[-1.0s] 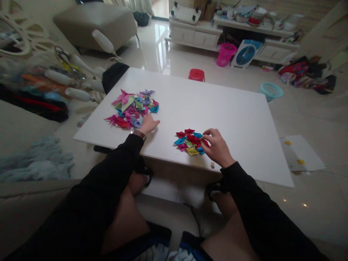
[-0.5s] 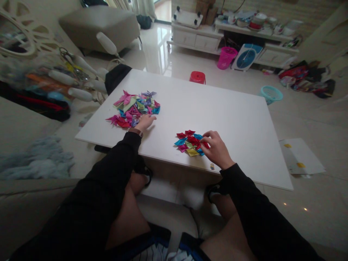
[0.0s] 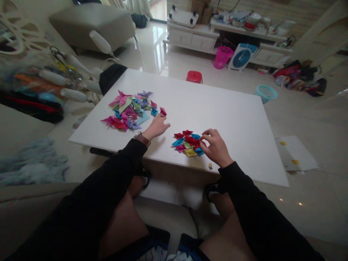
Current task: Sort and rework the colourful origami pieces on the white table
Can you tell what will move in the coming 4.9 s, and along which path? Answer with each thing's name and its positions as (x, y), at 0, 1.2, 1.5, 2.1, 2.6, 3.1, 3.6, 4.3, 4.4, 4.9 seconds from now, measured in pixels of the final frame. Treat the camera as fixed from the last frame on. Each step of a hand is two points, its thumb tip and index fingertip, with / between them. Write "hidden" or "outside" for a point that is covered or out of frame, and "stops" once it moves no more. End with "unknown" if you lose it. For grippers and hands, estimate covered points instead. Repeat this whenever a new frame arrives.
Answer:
magenta origami boat: (163, 112) (196, 140) (191, 140) (169, 135) (171, 140) stops
left hand: (168, 125)/(168, 123) (191, 144)/(194, 145) (191, 142)/(192, 142) (166, 135)/(165, 135) (169, 139)/(168, 137) (171, 138)/(170, 135) (172, 134)/(167, 132) (164, 125)/(159, 118) (163, 124)/(158, 117) (162, 124)/(159, 119)

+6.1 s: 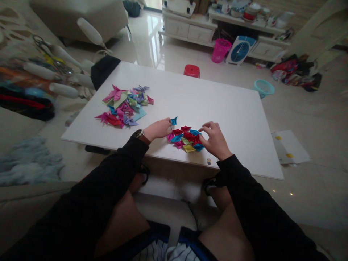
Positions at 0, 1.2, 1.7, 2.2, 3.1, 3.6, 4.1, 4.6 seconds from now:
pink origami boat: (150, 100) (150, 100) (150, 100) (150, 100) (158, 98) (203, 135) (202, 135) (209, 133)
left hand: (173, 130)/(172, 131) (175, 128)/(175, 122) (168, 128)/(165, 121) (165, 124)/(162, 119) (166, 109)/(164, 104) (195, 147)/(200, 146) (191, 146)/(196, 146) (184, 130)/(188, 130)
right hand: (201, 135)/(198, 134) (200, 137)/(198, 138) (198, 138)/(196, 139) (198, 138)/(196, 140) (201, 139)/(199, 141) (208, 134)/(204, 132) (203, 137)/(202, 139) (210, 132)/(211, 136)

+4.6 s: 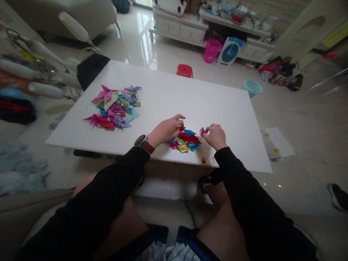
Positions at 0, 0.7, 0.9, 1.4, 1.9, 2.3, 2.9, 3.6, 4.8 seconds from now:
light green origami boat: hidden hidden hidden hidden hidden hidden (182, 118) (188, 125) (189, 124)
left hand: (179, 130)/(183, 130) (177, 132)/(180, 132) (176, 131)/(179, 130) (155, 118)/(152, 109) (137, 114)/(135, 108) (139, 115)/(135, 108) (183, 132)/(188, 127) (185, 135)/(192, 133) (185, 129)/(187, 122)
right hand: (204, 132)/(205, 135) (201, 133)/(201, 135) (200, 133)/(201, 134) (200, 130)/(201, 132) (203, 132)/(204, 134) (203, 132)/(204, 134) (196, 130)/(193, 123) (194, 128)/(191, 131) (190, 125)/(191, 128)

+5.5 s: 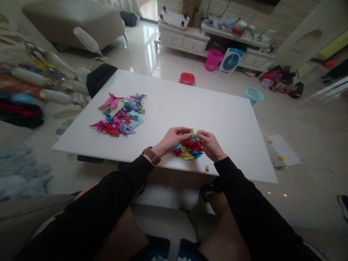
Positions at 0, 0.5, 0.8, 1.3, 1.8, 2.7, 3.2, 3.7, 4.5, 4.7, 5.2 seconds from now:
purple origami boat: hidden hidden hidden hidden hidden hidden (166, 106) (203, 140) (201, 142) (204, 139) (202, 141)
left hand: (194, 136)/(193, 132) (194, 137)/(190, 133) (194, 136)/(188, 135) (189, 136)/(186, 131) (175, 132)/(175, 128) (144, 117)/(141, 114) (164, 117)/(166, 115) (196, 144)/(198, 146) (195, 146)/(196, 149) (191, 136)/(195, 138) (184, 127)/(190, 127)
right hand: (194, 135)/(195, 136) (194, 135)/(195, 137) (194, 134)/(195, 136) (201, 128)/(201, 131) (194, 133)/(194, 135) (203, 137)/(203, 138) (210, 135)/(208, 136) (211, 137)/(209, 136) (202, 144)/(201, 146) (207, 139)/(207, 142) (205, 143)/(205, 146)

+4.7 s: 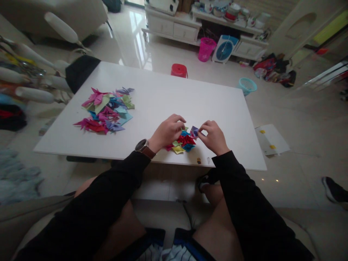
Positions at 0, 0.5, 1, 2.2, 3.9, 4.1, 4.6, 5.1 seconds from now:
light green origami boat: (128, 102) (128, 102) (128, 102) (128, 102) hidden (146, 100) (189, 131) (187, 131)
left hand: (180, 129)/(184, 132) (172, 121)/(179, 120) (172, 121)/(178, 120) (171, 124)/(176, 121) unknown

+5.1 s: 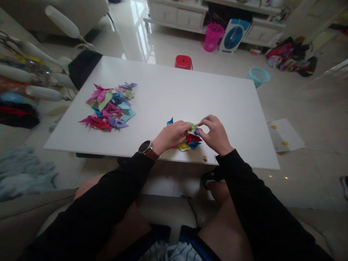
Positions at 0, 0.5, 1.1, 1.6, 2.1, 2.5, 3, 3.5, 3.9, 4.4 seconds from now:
light green origami boat: (193, 128) (191, 132) (191, 133) (189, 132) (187, 132) (179, 114) (183, 122) (181, 123) (181, 123) hidden
lavender origami crane: (119, 124) (119, 124) (119, 124) (119, 124) (119, 124) (119, 124) (119, 124) (119, 124) (117, 127) (182, 128)
left hand: (184, 134)/(189, 134) (183, 134)/(188, 134) (183, 134)/(188, 134) (187, 133)/(187, 133) (182, 132)/(184, 134) (176, 113)/(176, 115) (179, 117)/(180, 118) (124, 110)/(120, 105) (116, 121)/(113, 119) (171, 122)/(171, 116)
right hand: (199, 128)/(197, 129) (197, 130)/(195, 131) (197, 132)/(196, 133) (196, 133)/(193, 135) (194, 133)/(190, 134) (198, 130)/(194, 129) (198, 131)/(195, 132) (198, 132)/(196, 134) (204, 130)/(202, 132) (204, 130)/(202, 132)

